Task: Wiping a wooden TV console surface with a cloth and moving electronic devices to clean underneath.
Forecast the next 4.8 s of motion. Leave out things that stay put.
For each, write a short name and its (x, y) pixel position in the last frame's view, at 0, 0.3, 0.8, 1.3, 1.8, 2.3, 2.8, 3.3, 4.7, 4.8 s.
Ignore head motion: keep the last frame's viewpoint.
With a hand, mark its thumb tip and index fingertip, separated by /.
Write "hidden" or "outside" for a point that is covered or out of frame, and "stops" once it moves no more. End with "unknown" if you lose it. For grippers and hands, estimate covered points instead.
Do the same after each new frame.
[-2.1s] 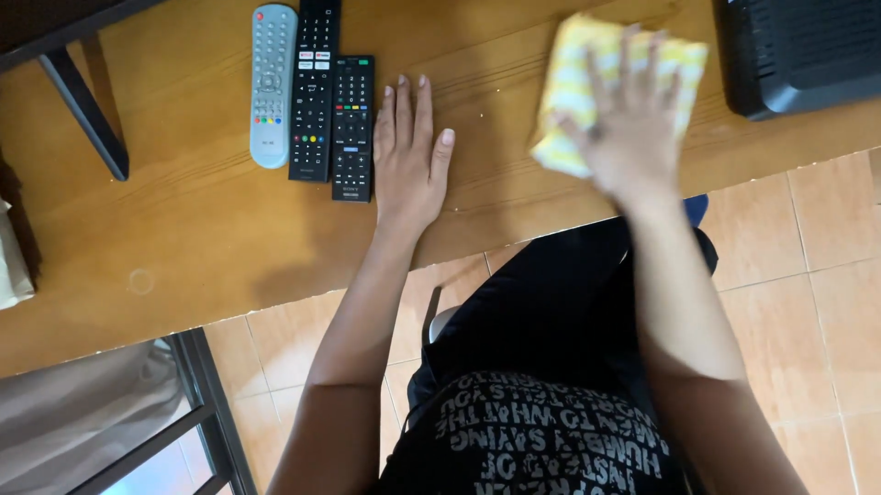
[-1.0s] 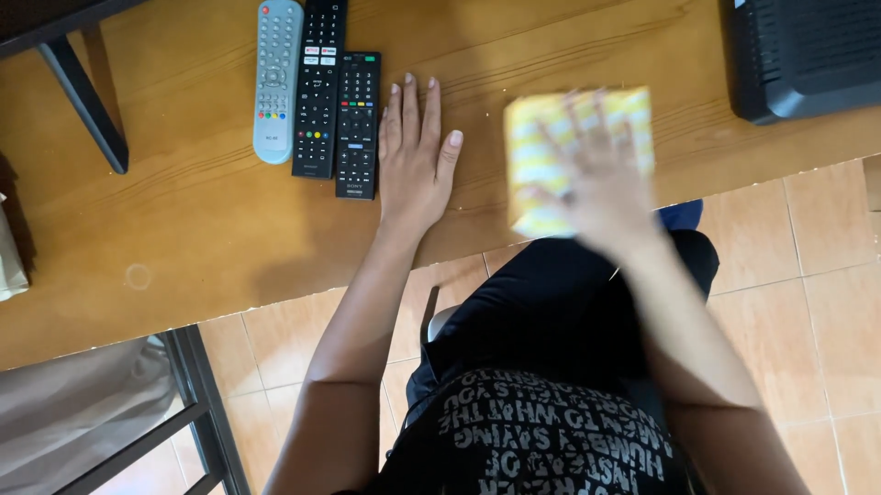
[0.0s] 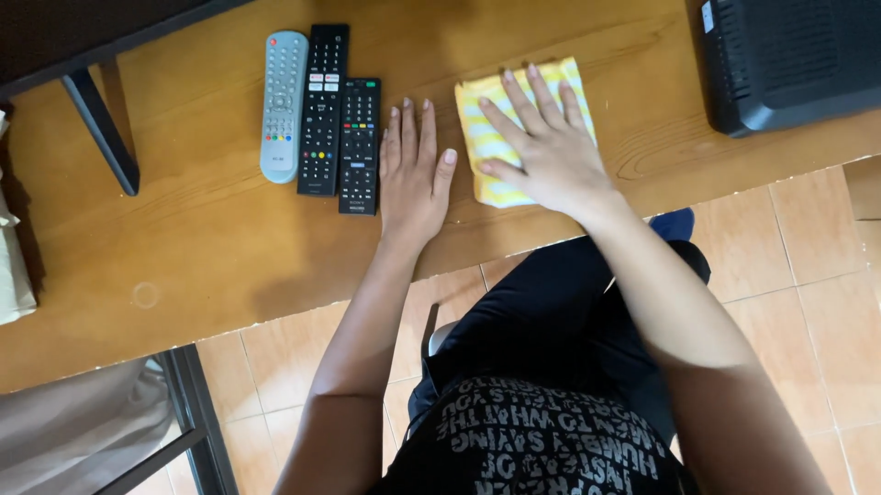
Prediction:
yellow and white striped cloth: (527, 133) (615, 48) (581, 52) (522, 169) (541, 173) (595, 161) (612, 56) (563, 147) (594, 54) (615, 16)
right hand: (484, 156)/(488, 92) (548, 58)/(583, 0) (516, 75)/(544, 16) (478, 197)/(483, 134) (493, 196)/(509, 129) (530, 175)/(562, 115) (540, 67)/(575, 12) (511, 176)/(521, 114) (534, 69)/(557, 8) (552, 23)/outside

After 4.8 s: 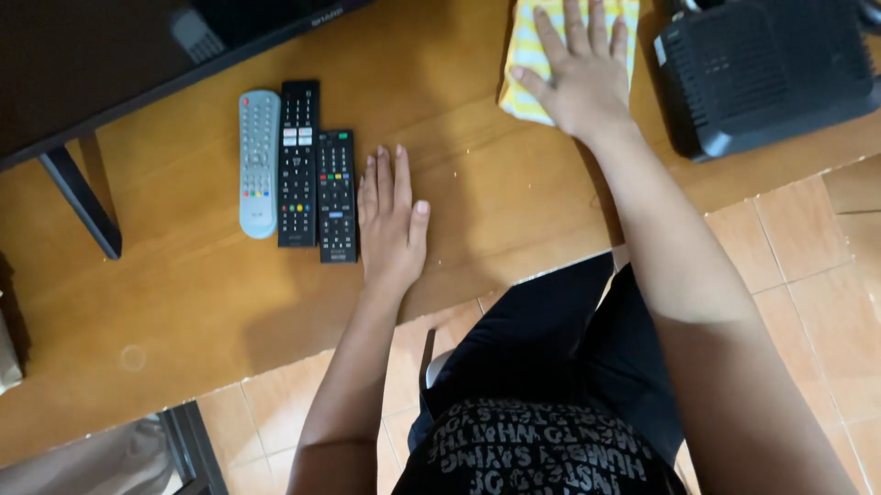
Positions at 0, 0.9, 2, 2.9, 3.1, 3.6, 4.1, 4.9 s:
yellow and white striped cloth: (571, 58) (587, 20) outside (585, 56) (546, 150) (514, 223) (701, 121) (764, 43)
left hand: (422, 201)/(399, 151) (426, 195)/(402, 147) (436, 206)/(410, 154) (429, 194)/(402, 148) (427, 194)/(398, 149) (438, 194)/(407, 150) (620, 156)/(605, 101) (684, 131)/(655, 70)
right hand: (511, 69)/(538, 11) (534, 22)/outside outside (526, 63)/(555, 8) (496, 171)/(505, 109) (469, 248)/(461, 203) (727, 142)/(712, 90) (694, 31)/outside

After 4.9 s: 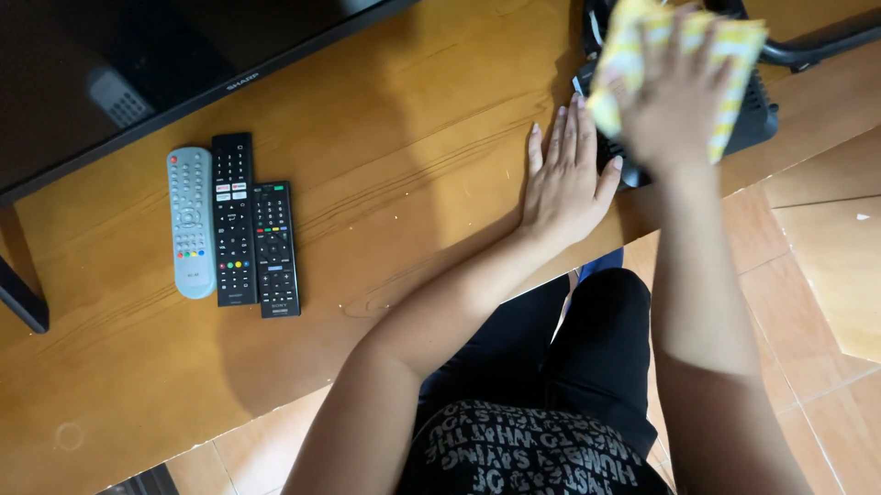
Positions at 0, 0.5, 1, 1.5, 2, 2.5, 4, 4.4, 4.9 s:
yellow and white striped cloth: (677, 78) (726, 72) (727, 64) (693, 71) (729, 131) (643, 217) (670, 172) (673, 192) (616, 241)
black router box: (677, 107) (677, 107) (677, 107) (677, 107) (677, 107) (673, 90) (697, 68) (692, 78) (678, 85)
left hand: (617, 161)/(584, 105) (617, 157)/(585, 104) (619, 155)/(588, 101) (619, 154)/(587, 101) (637, 165)/(592, 96) (625, 165)/(648, 91) (675, 152)/(660, 62) (674, 154)/(662, 75) (648, 178)/(652, 93)
right hand: (614, 70)/(643, 20) (678, 41)/(713, 8) (681, 38)/(714, 6) (639, 52)/(665, 25) (708, 132)/(745, 92) (626, 227)/(644, 195) (560, 176)/(574, 120) (625, 196)/(649, 154) (571, 251)/(589, 216)

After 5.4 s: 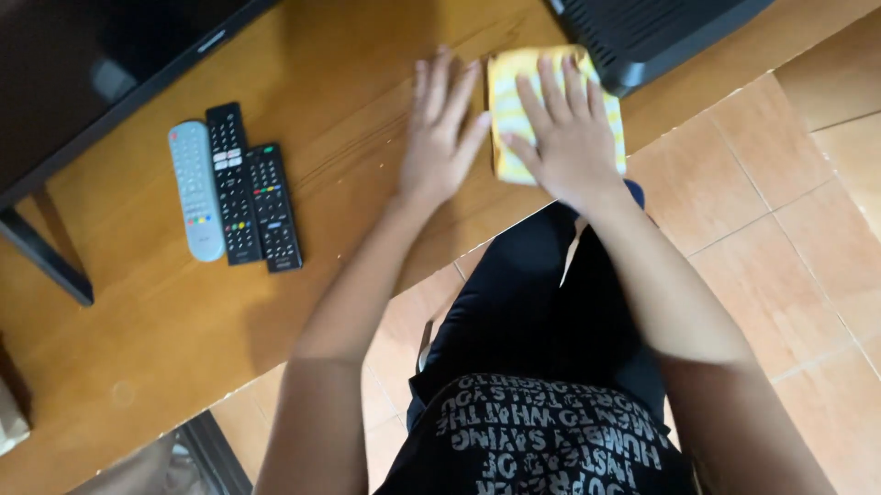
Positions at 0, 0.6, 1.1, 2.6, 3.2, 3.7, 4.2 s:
yellow and white striped cloth: (556, 115) (503, 41) hidden (511, 46) (492, 136) (440, 91) (560, 163)
left hand: (486, 116)/(473, 66) (413, 116)/(377, 77) (411, 114)/(368, 75) (397, 103)/(364, 69) (401, 105)/(368, 69) (384, 102)/(358, 64) (359, 99)/(350, 64)
right hand: (507, 136)/(521, 75) (445, 64)/(465, 5) unknown

